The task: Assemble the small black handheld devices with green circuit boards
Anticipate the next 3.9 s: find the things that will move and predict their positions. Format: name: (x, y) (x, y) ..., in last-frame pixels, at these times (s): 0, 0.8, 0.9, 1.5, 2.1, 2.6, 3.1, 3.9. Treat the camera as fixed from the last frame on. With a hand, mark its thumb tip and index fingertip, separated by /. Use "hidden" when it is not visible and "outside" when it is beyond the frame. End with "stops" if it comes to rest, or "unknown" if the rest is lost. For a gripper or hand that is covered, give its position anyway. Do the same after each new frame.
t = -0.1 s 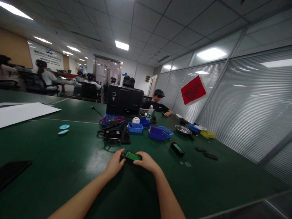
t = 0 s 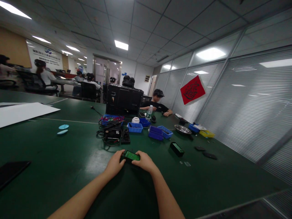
black device casing: (130, 159) (138, 152) (136, 153) (128, 157) (126, 155) (124, 155) (122, 153) (121, 153)
green circuit board with display: (132, 156) (137, 152) hidden hidden hidden hidden hidden hidden
left hand: (123, 160)/(125, 151) (125, 161)/(127, 153) (125, 161)/(127, 153) (126, 157)/(126, 151) (124, 160)/(124, 147) (120, 153)/(117, 144) (119, 153)/(120, 150) (121, 159)/(118, 148)
right hand: (133, 163)/(135, 157) (140, 157)/(142, 152) (138, 159)/(140, 153) (133, 151)/(133, 151) (135, 153)/(136, 151) (136, 153)/(135, 152) (135, 154)/(134, 153) (140, 153)/(137, 152)

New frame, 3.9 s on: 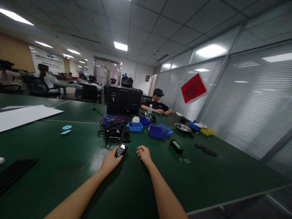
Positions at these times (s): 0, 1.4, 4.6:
black device casing: (121, 151) (71, 141) (78, 143)
left hand: (121, 156)/(119, 146) (73, 142)/(60, 138) (80, 146)/(74, 144)
right hand: (140, 151)/(137, 149) (146, 148)/(145, 147) unknown

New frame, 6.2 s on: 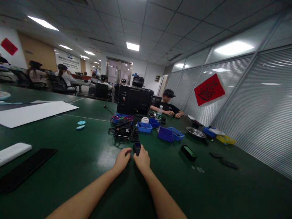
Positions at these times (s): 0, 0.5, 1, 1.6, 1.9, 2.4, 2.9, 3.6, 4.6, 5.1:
black device casing: (137, 149) (158, 149) (162, 149) (163, 142) (151, 149) (144, 154) (146, 153) (146, 159) stops
left hand: (128, 155)/(132, 150) (127, 153)/(129, 150) (128, 155)/(130, 153) (129, 155)/(131, 153) (129, 155)/(131, 153) (129, 155)/(131, 154) (135, 158)/(134, 143) (141, 164)/(142, 153) stops
right hand: (136, 154)/(142, 145) (156, 152)/(161, 146) (161, 152)/(166, 150) (163, 144)/(164, 143) (156, 148)/(151, 151) (152, 150)/(152, 151) (151, 159)/(149, 149) (163, 150)/(163, 150) (164, 150)/(163, 147) (161, 153)/(160, 151)

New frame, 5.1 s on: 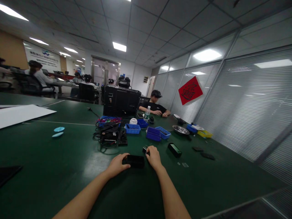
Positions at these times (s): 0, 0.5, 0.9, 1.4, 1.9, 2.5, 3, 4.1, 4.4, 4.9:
black device casing: (134, 161) (134, 161) (134, 161) (134, 161) (134, 161) (134, 161) (133, 160) (136, 154) (135, 152) (132, 154)
green circuit board with display: (146, 150) (147, 150) (145, 150) (147, 151) (139, 152) (136, 156) (134, 158) hidden hidden hidden
left hand: (128, 167)/(130, 155) (128, 167)/(130, 156) (128, 167)/(130, 156) (128, 166)/(129, 155) (128, 167)/(129, 155) (128, 166)/(128, 154) (127, 165)/(129, 153) (127, 162)/(128, 151) (127, 162)/(129, 154) (125, 160)/(128, 152)
right hand: (149, 154)/(148, 151) (148, 154)/(150, 151) (145, 153)/(148, 149) (149, 154)/(150, 149) (142, 157)/(141, 150) (139, 162)/(138, 154) (138, 163)/(137, 155) (140, 159)/(140, 152) (139, 158)/(138, 150) (129, 159)/(133, 153)

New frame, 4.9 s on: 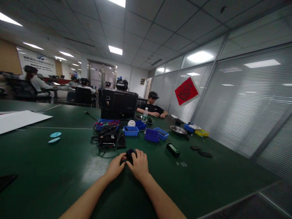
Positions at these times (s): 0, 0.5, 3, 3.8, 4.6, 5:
black device casing: (130, 156) (133, 156) (99, 162) (83, 157) (62, 151) (63, 152)
left hand: (124, 163)/(127, 154) (123, 160)/(126, 156) (102, 160)/(98, 153) (84, 161)/(79, 154) (66, 154)/(57, 152) (66, 155)/(57, 153)
right hand: (128, 161)/(132, 155) (136, 159)/(139, 154) (95, 179)/(99, 161) (109, 169)/(108, 165) (127, 158)/(126, 157) (125, 160)/(124, 159)

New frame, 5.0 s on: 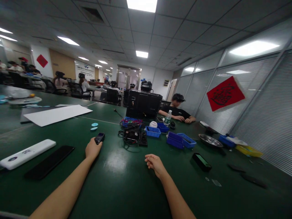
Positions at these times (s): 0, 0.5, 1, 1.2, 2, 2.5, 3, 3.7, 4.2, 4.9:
black device casing: (99, 139) (111, 145) (126, 153) (130, 156) (142, 158) (147, 158) (150, 155) (166, 153) (169, 153) (157, 156)
left hand: (101, 142)/(96, 139) (111, 149)/(107, 146) (126, 159)/(123, 155) (130, 163)/(127, 156) (143, 167)/(140, 152) (146, 168)/(146, 152) (143, 167)/(149, 157) (144, 164)/(147, 160) (144, 164)/(147, 161) (146, 159)/(147, 153)
right hand: (147, 158)/(146, 157) (147, 159)/(145, 157) (147, 159)/(145, 158) (147, 159)/(145, 158) (147, 159)/(146, 157) (152, 157)/(151, 155) (148, 158)/(153, 152) (165, 157)/(169, 156) (168, 157)/(173, 156) (160, 156)/(160, 155)

